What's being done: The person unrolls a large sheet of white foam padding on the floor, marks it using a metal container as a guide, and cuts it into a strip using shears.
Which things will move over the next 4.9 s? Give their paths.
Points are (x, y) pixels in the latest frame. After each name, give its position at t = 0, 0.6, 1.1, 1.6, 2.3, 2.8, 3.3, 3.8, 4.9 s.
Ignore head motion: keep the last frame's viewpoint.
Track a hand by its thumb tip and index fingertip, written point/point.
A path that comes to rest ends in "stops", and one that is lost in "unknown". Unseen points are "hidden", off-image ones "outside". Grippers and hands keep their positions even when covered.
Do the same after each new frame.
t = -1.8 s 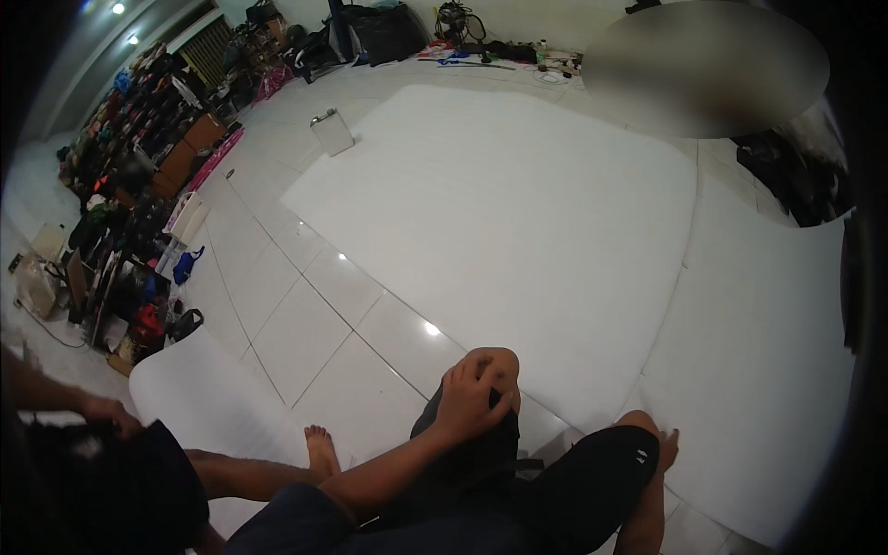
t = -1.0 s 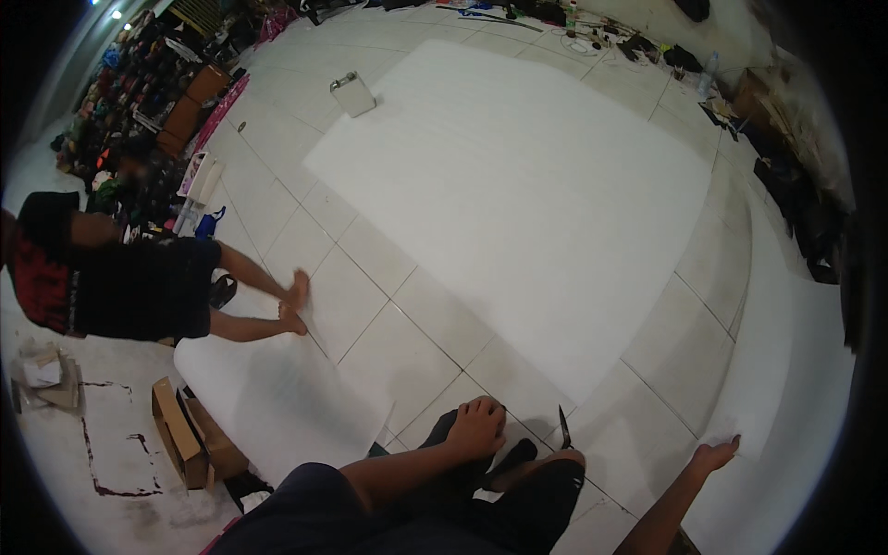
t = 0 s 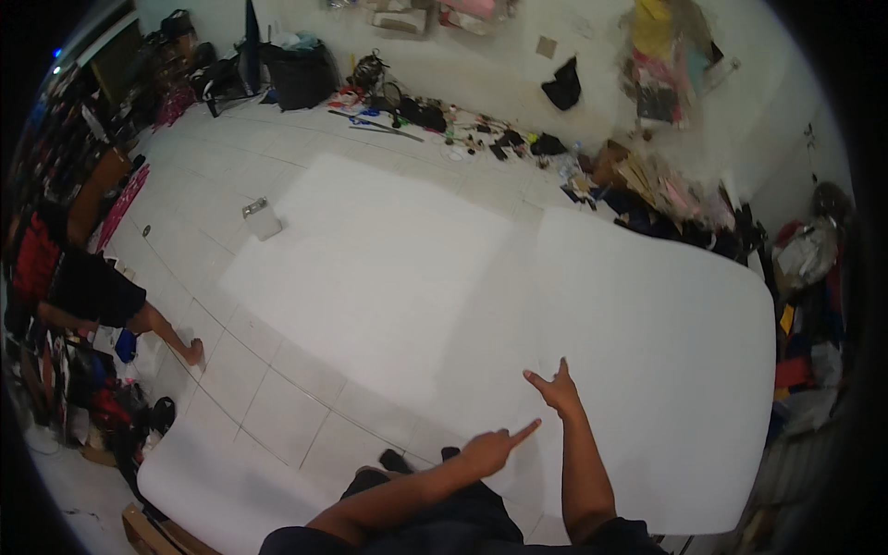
long white foam sheet from a roll: (659, 361) (637, 359) (498, 358) (352, 231) (306, 160) (272, 119) (280, 134) (299, 176) (315, 233)
left hand: (498, 450)/(532, 417) (206, 418)/(202, 418) (168, 390)/(170, 396) (134, 316)/(134, 323) (211, 153)/(216, 154) (275, 113)/(271, 140) (266, 121)/(264, 146) (275, 163)/(269, 185) (307, 203)/(310, 211)
right hand: (535, 375)/(556, 367) (544, 319)/(552, 323) (433, 242)/(451, 247) (332, 227)/(345, 234) (271, 181)/(277, 185) (235, 132)/(242, 136) (208, 133)/(213, 135) (220, 198)/(224, 195) (264, 210)/(263, 216)

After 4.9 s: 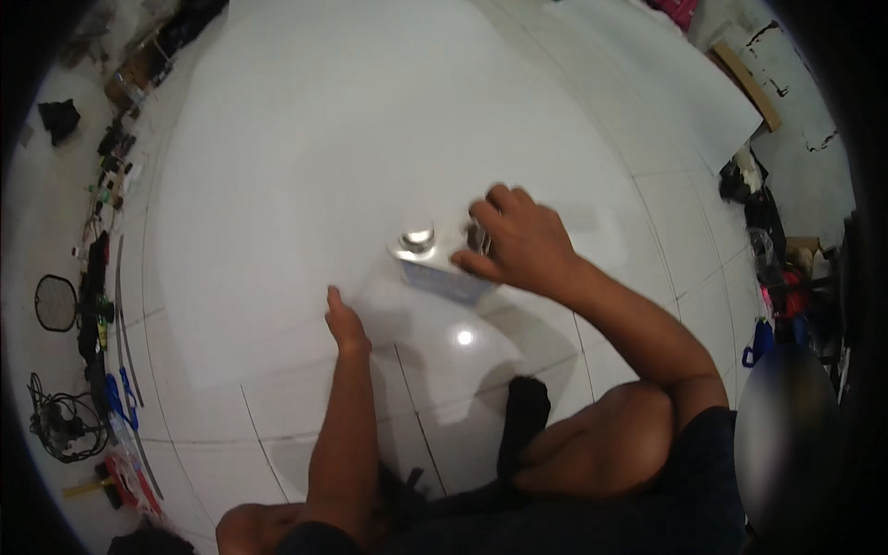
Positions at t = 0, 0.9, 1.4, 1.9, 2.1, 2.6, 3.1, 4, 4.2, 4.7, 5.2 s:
long white foam sheet from a roll: (375, 139) (358, 163) (377, 165) (385, 167) (394, 170) (412, 163) (402, 171) (390, 179) (396, 202) (382, 202) (378, 143)
rectangular metal can: (447, 258) (444, 252) (462, 370) (451, 389) (453, 382) (461, 381) stops
left hand: (326, 288)/(341, 288) (311, 276)/(321, 283) (325, 275)/(331, 291) (346, 289)/(347, 317) (343, 295)/(340, 326) (340, 324)/(336, 353) (329, 346)/(324, 366) (295, 344)/(306, 359) (293, 350)/(271, 373) (372, 358)/(370, 323) (374, 359)/(372, 323)
right hand: (460, 256)/(481, 218) (476, 285)/(490, 239) (512, 398)/(502, 351) (506, 410)/(493, 375) (506, 391)/(481, 354) (630, 236)/(633, 239) (611, 240)/(616, 244) (607, 240)/(615, 240) (618, 244)/(626, 242) stops

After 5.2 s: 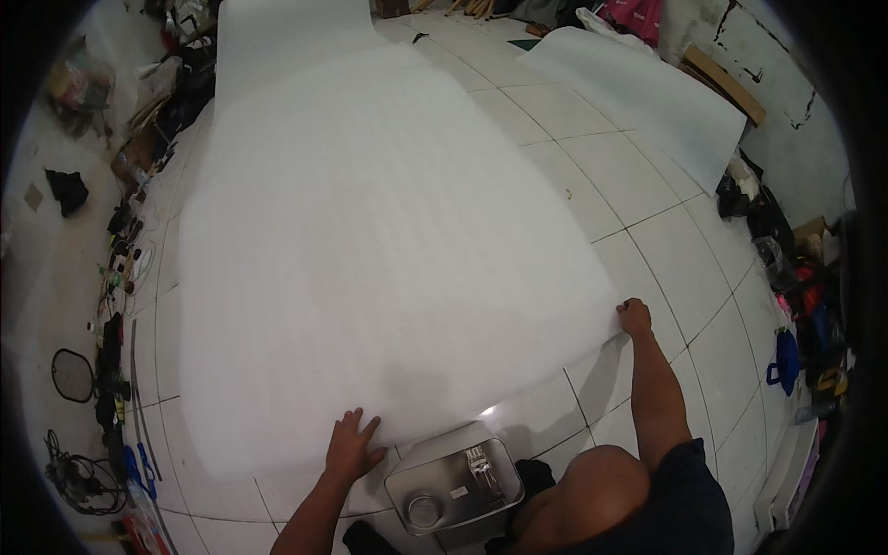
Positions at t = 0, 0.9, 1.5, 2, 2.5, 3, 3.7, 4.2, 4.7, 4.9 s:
long white foam sheet from a roll: (375, 236) (334, 62) stops
rectangular metal can: (454, 481) (454, 486) (445, 490) (431, 345) (428, 308) (421, 288) stops
left hand: (382, 452)/(377, 419) (385, 450)/(379, 416) (378, 451)/(374, 417) (376, 450)/(374, 415) (378, 463)/(369, 428) (317, 528)/(307, 511) (664, 136)/(657, 174) outside (534, 40)/(530, 53) (479, 12)/(480, 19)
right hand: (619, 307)/(626, 305) (510, 510)/(471, 468) (508, 512)/(463, 475) (477, 418)/(469, 338) (443, 363)/(448, 286) (734, 507)/(734, 507) (764, 99)/(765, 109) (732, 153)/(736, 165) outside outside

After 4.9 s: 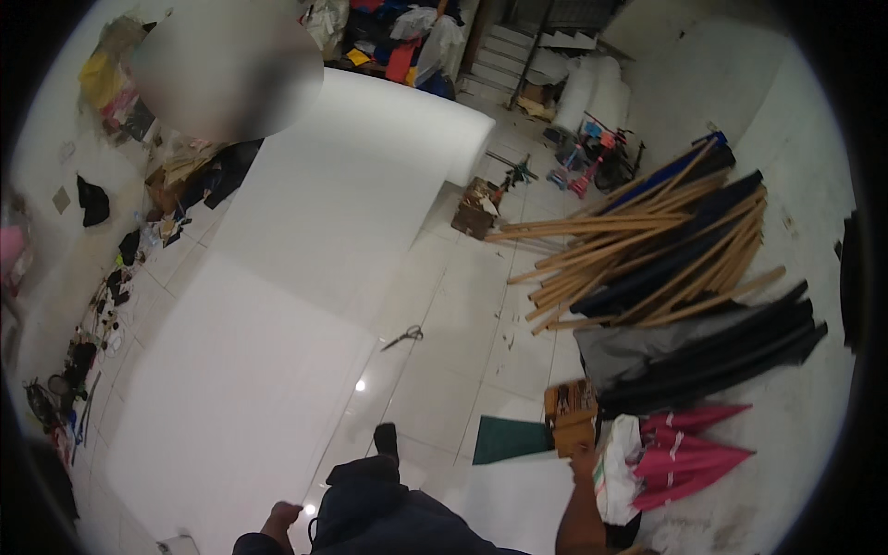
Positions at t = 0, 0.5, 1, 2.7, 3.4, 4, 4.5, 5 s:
long white foam sheet from a roll: (271, 319) (271, 319) (335, 245) (327, 322) (323, 335) (313, 347) (311, 348) (323, 338)
left hand: (307, 511)/(298, 517) (338, 369)/(336, 375) (430, 437)/(429, 445) (328, 416)/(337, 427) (336, 409)/(339, 430) (331, 412)/(335, 413) (331, 413)/(332, 416) (334, 409)/(333, 408)
right hand: (576, 443)/(580, 441) (454, 281)/(458, 284) (478, 138)/(485, 149) (413, 234)/(423, 231) (396, 289)/(400, 292) (395, 292)/(401, 294) (395, 294)/(402, 296) (389, 314)/(391, 311)

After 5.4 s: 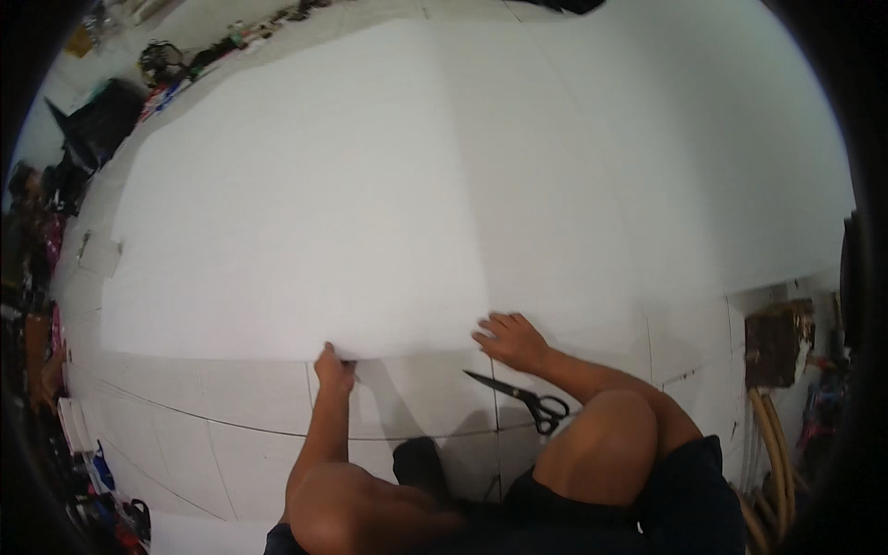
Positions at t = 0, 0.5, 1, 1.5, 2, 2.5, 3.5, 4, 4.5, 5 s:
black shears: (524, 397) (524, 397) (523, 396) (529, 391) (595, 375) (507, 421) (488, 362) (483, 313) (482, 262) (474, 229)
left hand: (328, 340)/(337, 336) (408, 360)/(401, 325) (405, 359)/(403, 327) (402, 367)/(396, 327) (457, 353)/(463, 326) (468, 353)/(469, 327) (470, 350)/(472, 342) (464, 354)/(466, 342) stops
right hand: (491, 349)/(479, 334) (493, 350)/(482, 334) (544, 429)/(546, 410) (557, 418)/(555, 403) (611, 412)/(627, 396) (501, 449)/(507, 454) (477, 387)/(486, 403) (476, 331)/(484, 353) (472, 270)/(481, 298) (463, 233)/(472, 264)

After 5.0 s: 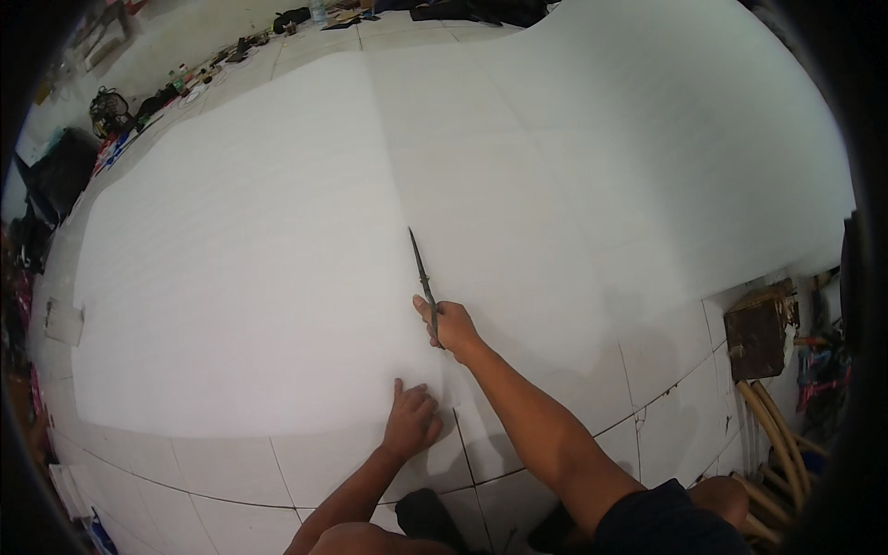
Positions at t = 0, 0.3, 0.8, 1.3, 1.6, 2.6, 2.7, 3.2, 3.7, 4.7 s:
black shears: (426, 287) (421, 256) (411, 231) (403, 213) (403, 212) (398, 189) (397, 168) (382, 126) (381, 130) (370, 84)
left hand: (434, 419)/(435, 407) (436, 421)/(437, 409) (439, 425)/(438, 413) (433, 400)/(418, 381) (367, 227)/(344, 217) (378, 260)/(353, 242) (380, 262)/(354, 243) (380, 267)/(355, 249) (351, 133)/(334, 126) (359, 146)/(341, 137)
right hand: (415, 293)/(430, 322) (407, 260)/(423, 292) (398, 230)/(415, 257) (395, 218)/(409, 246) (391, 221)/(405, 244) (389, 199)/(403, 219) (386, 178)/(400, 198) (372, 131)/(387, 152) (372, 137)/(384, 156) (363, 87)/(374, 104)

